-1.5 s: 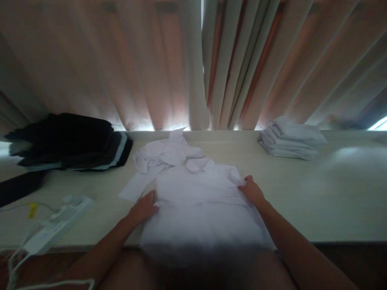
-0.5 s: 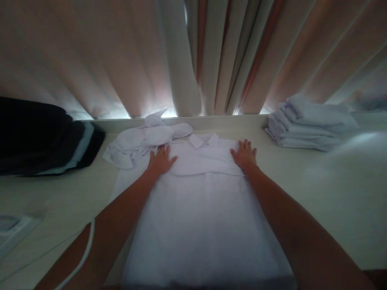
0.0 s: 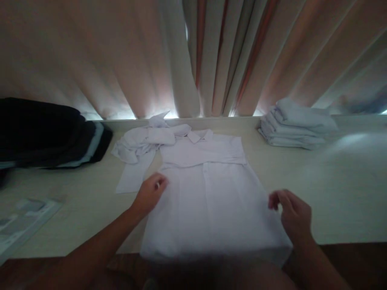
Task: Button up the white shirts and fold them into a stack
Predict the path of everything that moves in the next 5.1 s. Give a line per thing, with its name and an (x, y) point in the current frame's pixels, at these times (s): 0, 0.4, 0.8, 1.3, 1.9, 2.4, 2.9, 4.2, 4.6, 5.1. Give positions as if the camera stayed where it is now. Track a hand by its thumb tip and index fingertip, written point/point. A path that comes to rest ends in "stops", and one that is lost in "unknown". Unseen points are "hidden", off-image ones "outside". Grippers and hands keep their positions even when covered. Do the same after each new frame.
white collared shirt: (209, 193) (209, 195) (213, 248) outside (232, 270) (213, 191) (213, 191) (235, 216) (228, 206) (232, 201)
right hand: (276, 192)/(271, 202) (280, 263)/(276, 253) outside/(325, 275) unknown

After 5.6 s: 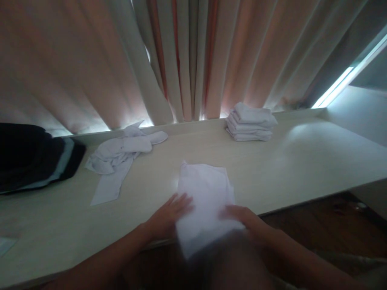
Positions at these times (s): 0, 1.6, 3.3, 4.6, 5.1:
white collared shirt: (207, 204) (245, 191) (257, 111) stops
white long-sleeved shirt: (119, 153) (119, 153) (119, 153) (119, 229) (136, 275)
left hand: (183, 228)/(193, 210) (224, 200)/(225, 191) (171, 209)/(174, 209) (155, 250)/(147, 226) outside
right hand: (230, 228)/(219, 219) (256, 208)/(262, 212) (198, 125)/(204, 120) outside/(162, 263) (141, 284)/(153, 241)

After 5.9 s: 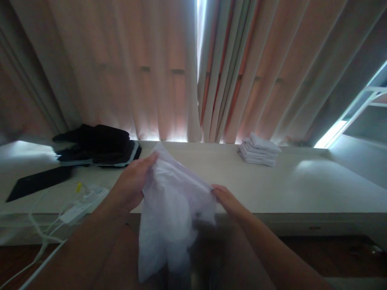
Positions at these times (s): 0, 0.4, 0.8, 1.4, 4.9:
white long-sleeved shirt: (172, 205) (187, 193) (193, 194) (195, 205) (177, 220)
right hand: (210, 191)/(207, 196) (238, 150)/(235, 147) (233, 169)/(230, 163) (237, 182)/(236, 186) (219, 213)/(214, 198)

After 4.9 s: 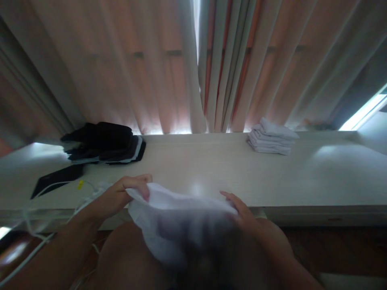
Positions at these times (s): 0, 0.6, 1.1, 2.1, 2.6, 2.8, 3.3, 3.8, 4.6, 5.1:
white long-sleeved shirt: (181, 219) (196, 213) (210, 220) (212, 221) (219, 224) (210, 227) (196, 226) (201, 205) (203, 175) (201, 190)
left hand: (148, 191)/(143, 204) (153, 202)/(147, 206) (173, 216)/(170, 206) (213, 169)/(214, 180) (210, 186)/(208, 187) (199, 177)/(189, 190) (177, 187)/(168, 187) (167, 166)/(162, 170) (181, 136)/(181, 139) unknown
right hand: (226, 212)/(221, 195) (242, 191)/(247, 192) (225, 176)/(228, 179) (217, 188)/(217, 189) (234, 178)/(230, 180) (239, 207)/(233, 200) (244, 200)/(243, 205) (243, 167)/(250, 173) (228, 131)/(229, 132) (220, 155)/(222, 156)

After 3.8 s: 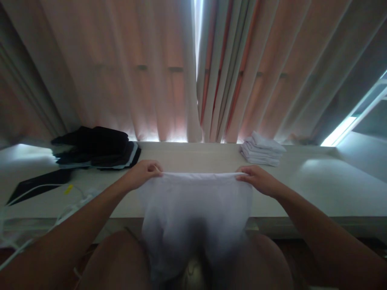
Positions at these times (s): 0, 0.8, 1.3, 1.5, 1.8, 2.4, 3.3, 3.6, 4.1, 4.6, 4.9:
white long-sleeved shirt: (195, 213) (197, 183) (195, 199) (196, 200) (195, 190) (190, 191) (189, 196) (188, 195) (191, 196) stops
left hand: (164, 173)/(158, 177) (178, 145)/(178, 147) unknown
right hand: (235, 177)/(242, 183) (222, 142)/(223, 143) (214, 164)/(216, 165) (217, 167)/(219, 169) (218, 163)/(219, 169) (194, 172)/(193, 172) (192, 177)/(189, 173) (192, 178)/(187, 173) (193, 177)/(192, 177) stops

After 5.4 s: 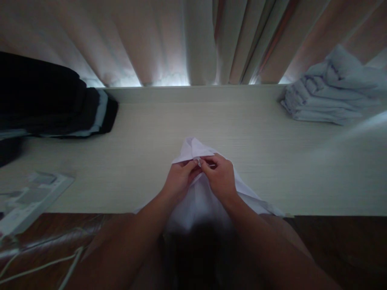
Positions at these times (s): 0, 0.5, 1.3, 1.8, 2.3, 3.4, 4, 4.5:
white long-sleeved shirt: (200, 198) (200, 199) (202, 199) (203, 199) (205, 200) (202, 202) (208, 199) (202, 199)
left hand: (203, 158)/(206, 157) (200, 162)/(202, 165) (200, 162)/(203, 166) (200, 162)/(201, 168) (198, 162)/(200, 168) (198, 160)/(200, 168) (202, 165)/(199, 168) (192, 151)/(194, 145)
right hand: (201, 160)/(198, 158) (199, 161)/(196, 160) (199, 162)/(198, 164) (200, 162)/(199, 165) (201, 164)/(198, 163) (203, 163)/(199, 163) (217, 152)/(214, 139) (204, 163)/(202, 162)

